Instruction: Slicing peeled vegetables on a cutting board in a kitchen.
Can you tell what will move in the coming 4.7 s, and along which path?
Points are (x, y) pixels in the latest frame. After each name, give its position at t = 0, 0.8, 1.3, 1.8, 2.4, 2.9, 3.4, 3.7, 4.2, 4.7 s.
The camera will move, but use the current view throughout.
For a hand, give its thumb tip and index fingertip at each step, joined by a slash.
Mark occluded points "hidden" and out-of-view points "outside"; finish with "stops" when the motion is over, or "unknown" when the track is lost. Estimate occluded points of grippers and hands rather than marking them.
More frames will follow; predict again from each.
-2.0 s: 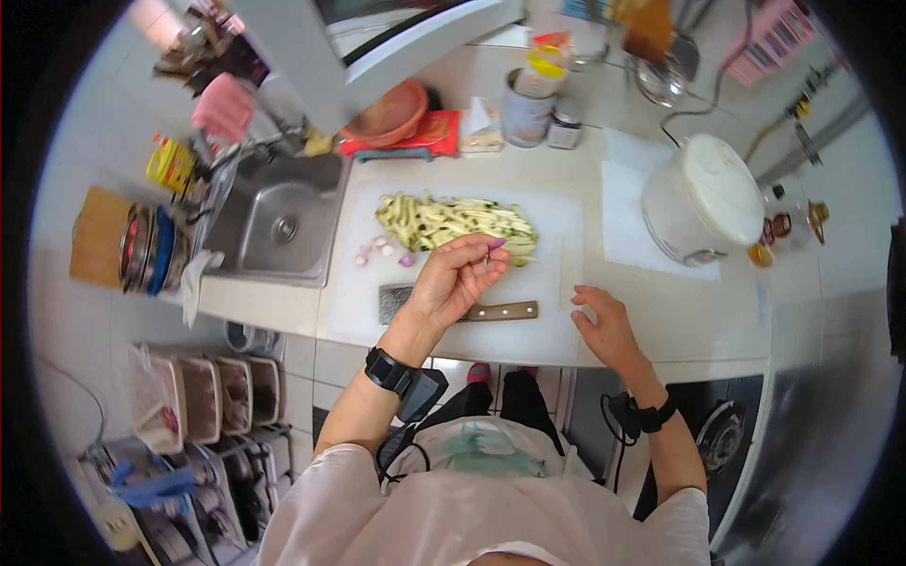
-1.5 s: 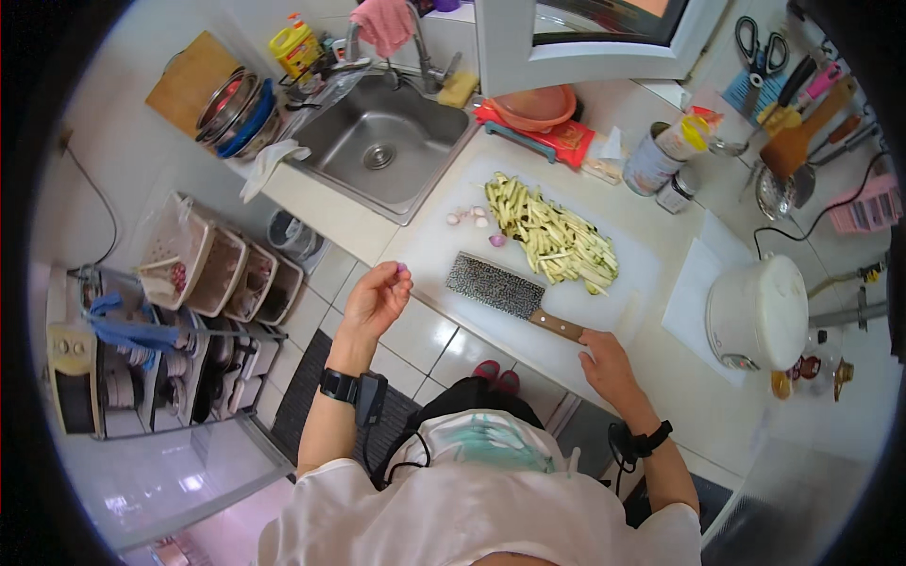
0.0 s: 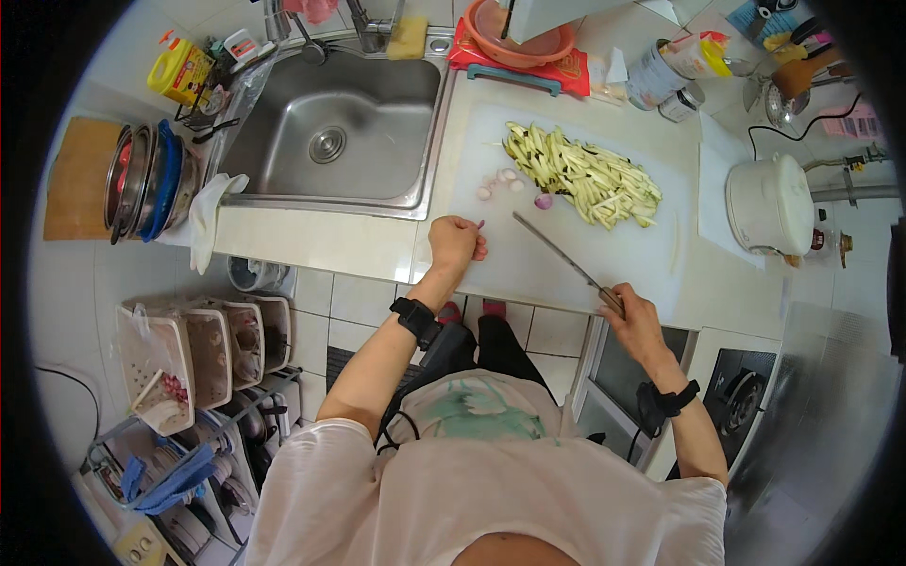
cleaver with wooden handle: (566, 260) (540, 232) (544, 242) (548, 253) (554, 264) (545, 251) (517, 249) (508, 249) (507, 244) (522, 241)
purple shallot: hidden hidden hidden (143, 160) (143, 160) hidden hidden hidden hidden (411, 225)
left hand: (476, 226)/(479, 231) (369, 234)/(398, 223) (267, 250)/(282, 233) (181, 296)/(189, 290) (137, 260)/(128, 256) (137, 159)/(148, 145) (149, 166)/(154, 162) (148, 165)/(154, 154) (132, 156)/(137, 152) (403, 230)/(408, 206)
right hand: (604, 309)/(613, 293) (583, 278)/(588, 262) (599, 279)/(604, 271) (606, 300)/(611, 304) (608, 322)/(610, 324) (596, 304)/(601, 305) (562, 299)/(572, 301) (553, 300)/(565, 300) (542, 301)/(556, 299) (559, 291)/(573, 291)

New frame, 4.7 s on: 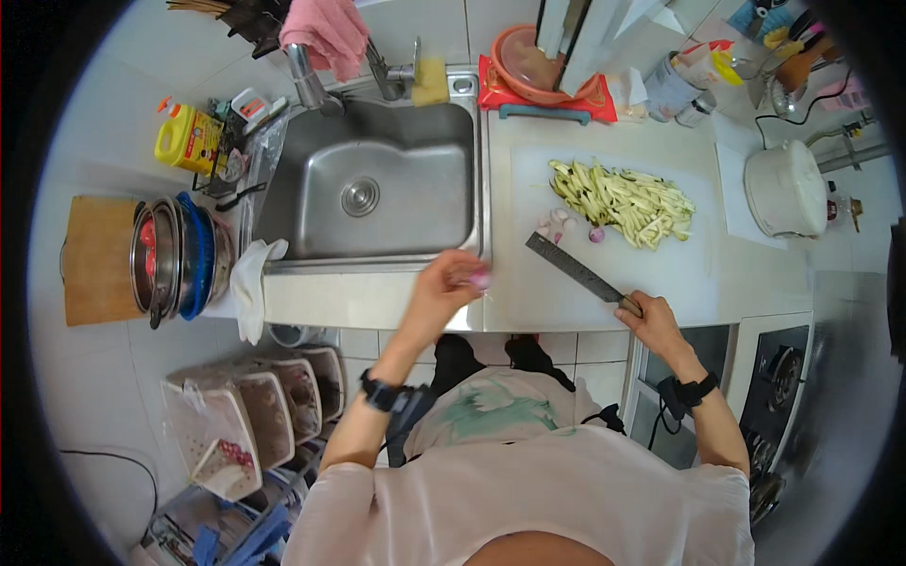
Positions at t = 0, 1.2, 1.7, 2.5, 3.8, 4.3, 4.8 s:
cleaver with wooden handle: (582, 275) (575, 281) (563, 275) (599, 266) (626, 265) (630, 253) (605, 265)
purple shallot: (480, 279) (533, 268) (535, 271) (527, 275) (537, 275) stops
left hand: (477, 287)/(477, 262) (531, 277)/(531, 263) (532, 279)/(533, 268) (516, 286)/(515, 270) (303, 344)/(302, 341) (205, 369)/(200, 368) (341, 307)/(328, 287)
right hand: (617, 313)/(629, 309) (621, 314)/(634, 307) (606, 306)/(618, 297) (634, 305)/(647, 301) (656, 307)/(671, 314) (654, 300)/(672, 308) (634, 313)/(649, 316)

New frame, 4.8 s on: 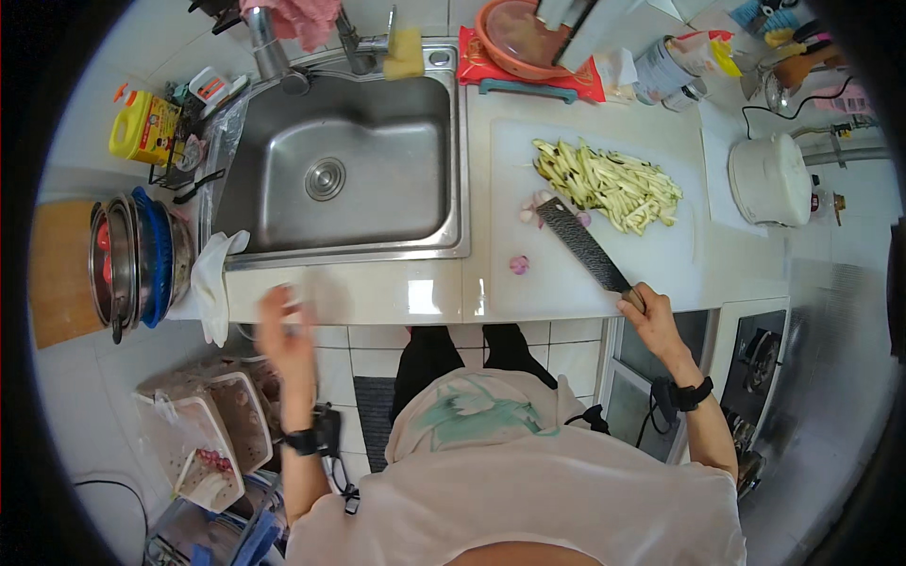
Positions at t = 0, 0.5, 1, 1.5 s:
cleaver with wooden handle: (589, 252) (577, 254) (576, 260) (557, 254)
purple shallot: (518, 263) (522, 257) (527, 242) (529, 243)
left hand: (307, 307)/(292, 286) (515, 276)/(524, 259) (531, 259)/(536, 245) (531, 260)/(537, 246)
right hand: (619, 302)/(634, 305) (618, 297)/(631, 294) (623, 296)/(637, 288) (600, 291)/(614, 283)

